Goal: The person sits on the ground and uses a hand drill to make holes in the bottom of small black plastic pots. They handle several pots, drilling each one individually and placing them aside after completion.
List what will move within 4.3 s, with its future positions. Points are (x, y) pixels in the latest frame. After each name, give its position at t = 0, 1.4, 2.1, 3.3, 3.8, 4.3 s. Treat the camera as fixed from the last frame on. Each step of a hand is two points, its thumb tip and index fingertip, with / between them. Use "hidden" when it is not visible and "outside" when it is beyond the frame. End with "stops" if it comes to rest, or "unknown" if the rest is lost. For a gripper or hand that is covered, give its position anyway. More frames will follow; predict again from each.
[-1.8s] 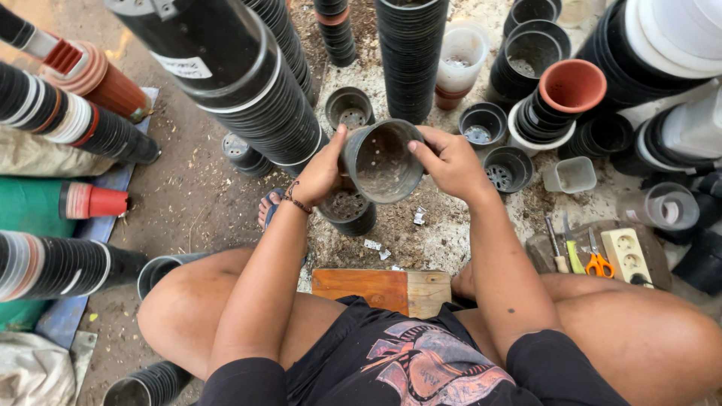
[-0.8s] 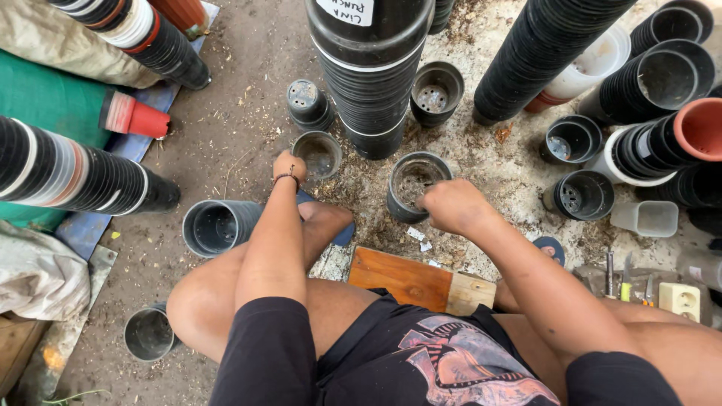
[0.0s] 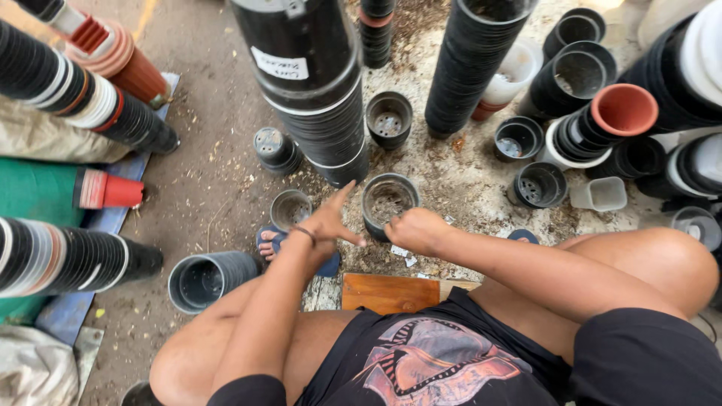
small dusty black plastic pot: (292, 211) (292, 211) (291, 202) (329, 173) (375, 169) (353, 177)
small black plastic pot: (390, 202) (461, 178) (447, 160) (384, 217) (390, 206) (367, 210)
left hand: (359, 243)/(350, 185) (394, 186)/(383, 158) (304, 199)/(295, 195) (297, 187)/(304, 179) (356, 196)/(364, 184) (354, 225)/(352, 203)
right hand: (404, 235)/(402, 230) (481, 180)/(474, 177) (476, 147)/(469, 149) (386, 198)/(388, 193) (399, 175)/(402, 165) (401, 164)/(401, 139)

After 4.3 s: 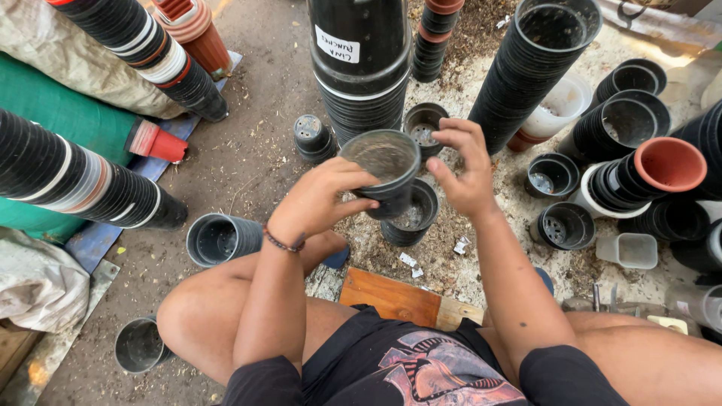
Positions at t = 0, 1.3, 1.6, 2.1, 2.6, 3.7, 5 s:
small dusty black plastic pot: (380, 165) (312, 190) stops
small black plastic pot with dirty gray base: (413, 210) (407, 202) (417, 184) (474, 189) (476, 183) (477, 171) (495, 137)
left hand: (371, 209)/(374, 188) (404, 227)/(392, 169) (407, 231)/(388, 174) (406, 230)/(392, 172) (407, 230)/(392, 165) (475, 132)/(492, 130) (514, 178)/(490, 106)
right hand: (428, 162)/(434, 139) (407, 230)/(408, 227) (434, 193)/(437, 189) (499, 191)/(489, 185) (506, 183)/(492, 179) (521, 150)/(504, 153) (562, 140)/(543, 137)

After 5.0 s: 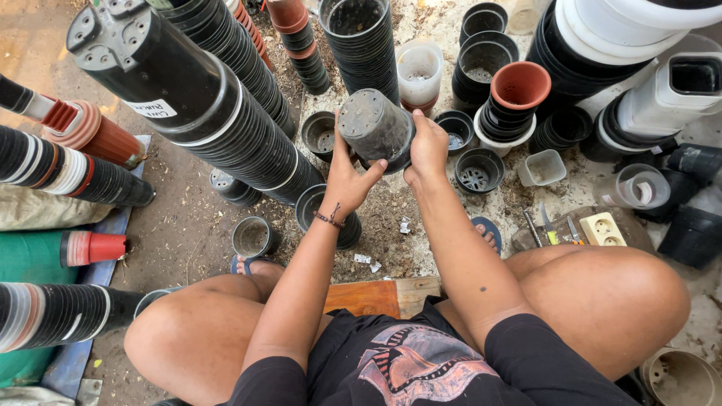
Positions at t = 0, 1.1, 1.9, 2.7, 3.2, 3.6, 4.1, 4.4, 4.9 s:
small black plastic pot with dirty gray base: (376, 130) (398, 117) (410, 116) (390, 119) (384, 118) (395, 127) (395, 146) (398, 134) (394, 142)
left hand: (384, 163)/(337, 111) (376, 155)/(374, 156) (373, 156)/(365, 149) (370, 150)/(372, 150) (388, 152)/(353, 124) (407, 169)/(351, 109) (411, 166)/(409, 127) (387, 162)/(382, 103) (371, 138)/(381, 108)
right hand: (419, 112)/(403, 116) (442, 106)/(425, 106) (435, 113)/(416, 106) (440, 109)/(423, 106) (437, 109)/(419, 109) (433, 97)/(416, 99) (409, 98)/(398, 108) (412, 90)/(400, 97) (405, 96)/(399, 109)

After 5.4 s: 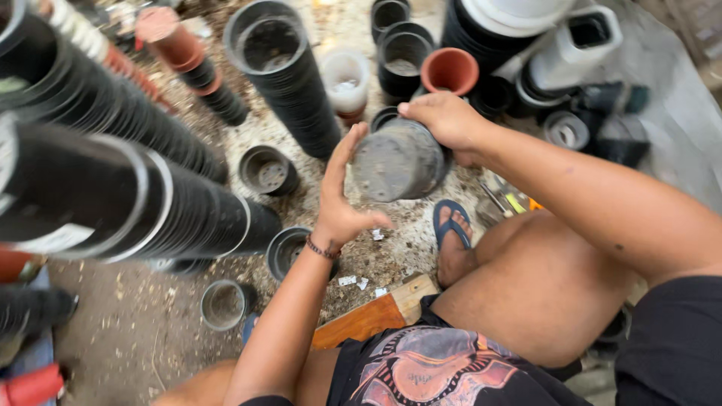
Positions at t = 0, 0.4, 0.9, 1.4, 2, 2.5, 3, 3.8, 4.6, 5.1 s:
small black plastic pot with dirty gray base: (398, 161) (418, 168) (412, 159) (405, 145) (383, 165) (342, 168) (343, 168) (358, 161) stops
hole-making tool with metal shaft and cream handle: (493, 200) (493, 200) (493, 200) (493, 200) (493, 200) (516, 229) (540, 206) (623, 126) (505, 202) (500, 201)
left hand: (391, 196)/(361, 131) (426, 207)/(406, 126) (319, 140)/(332, 156) (389, 193)/(351, 142) (404, 200)/(358, 134) (372, 198)/(318, 138) (365, 202)/(320, 144) (380, 200)/(330, 137) (381, 193)/(343, 146) (378, 188)/(351, 147)
right hand: (401, 112)/(398, 128) (428, 118)/(422, 132) (428, 102)/(419, 118) (427, 84)/(416, 99) (431, 102)/(432, 101) (531, 240)/(519, 241) (524, 214)/(500, 220) (706, 133)/(673, 137) (560, 224)/(533, 192) (549, 219)/(526, 192)

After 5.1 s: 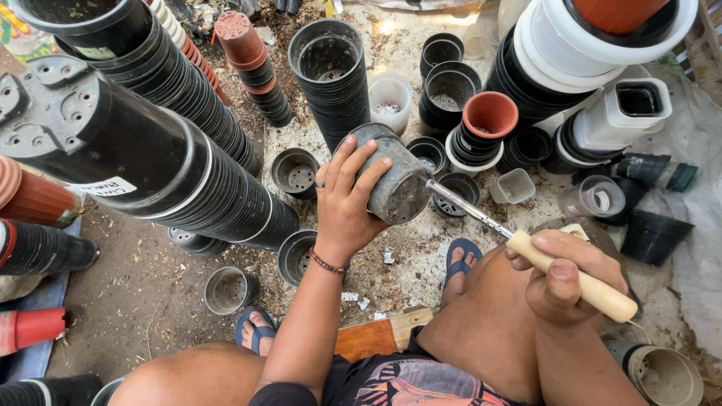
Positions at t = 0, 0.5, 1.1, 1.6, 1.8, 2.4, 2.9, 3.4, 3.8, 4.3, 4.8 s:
hole-making tool with metal shaft and cream handle: (520, 241) (516, 240) (504, 248) (507, 245) (512, 245) (521, 252) (513, 255) (510, 255) (503, 257) (508, 252) (515, 260)
left hand: (403, 204)/(388, 160) (403, 202)/(393, 164) (402, 200)/(392, 165) (400, 201)/(391, 164) (402, 203)/(392, 164) (403, 209)/(390, 162) (405, 211)/(397, 164) (408, 212)/(404, 168) (407, 211)/(401, 166) stops
right hand: (565, 268)/(547, 239) (556, 269)/(540, 244) (532, 268)/(516, 251) (539, 264)/(523, 250) (544, 262)/(530, 249) (558, 275)/(537, 256) (554, 274)/(534, 258) (542, 278)/(527, 262) (530, 277)/(513, 262) (538, 270)/(521, 254) (550, 279)/(527, 264)

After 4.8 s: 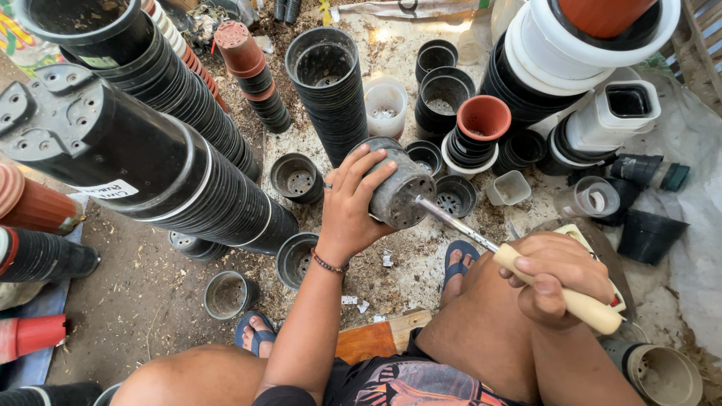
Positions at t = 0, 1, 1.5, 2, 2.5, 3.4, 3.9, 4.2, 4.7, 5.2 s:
small black plastic pot with dirty gray base: (394, 184) (397, 183) (399, 184) (400, 184) (398, 186) (394, 181) (395, 180) (391, 180) (382, 174) (351, 165)
hole-making tool with metal shaft and cream handle: (508, 257) (493, 260) (494, 258) (490, 259) (491, 263) (487, 261) (477, 264) (479, 259) (487, 231) (500, 143)
left hand: (403, 218)/(393, 165) (405, 217)/(401, 168) (404, 219)/(399, 167) (407, 219)/(398, 167) (408, 222)/(393, 165) (403, 217)/(390, 161) (404, 218)/(391, 163) (404, 216)/(387, 162) (393, 210)/(370, 152) (371, 196)/(333, 141)
right hand: (541, 273)/(519, 260) (522, 274)/(504, 263) (522, 269)/(506, 258) (521, 277)/(501, 263) (524, 284)/(507, 269) (517, 280)/(503, 267) (501, 283)/(489, 270) (504, 269)/(490, 263) (523, 232)/(512, 226) (541, 118)/(513, 138)

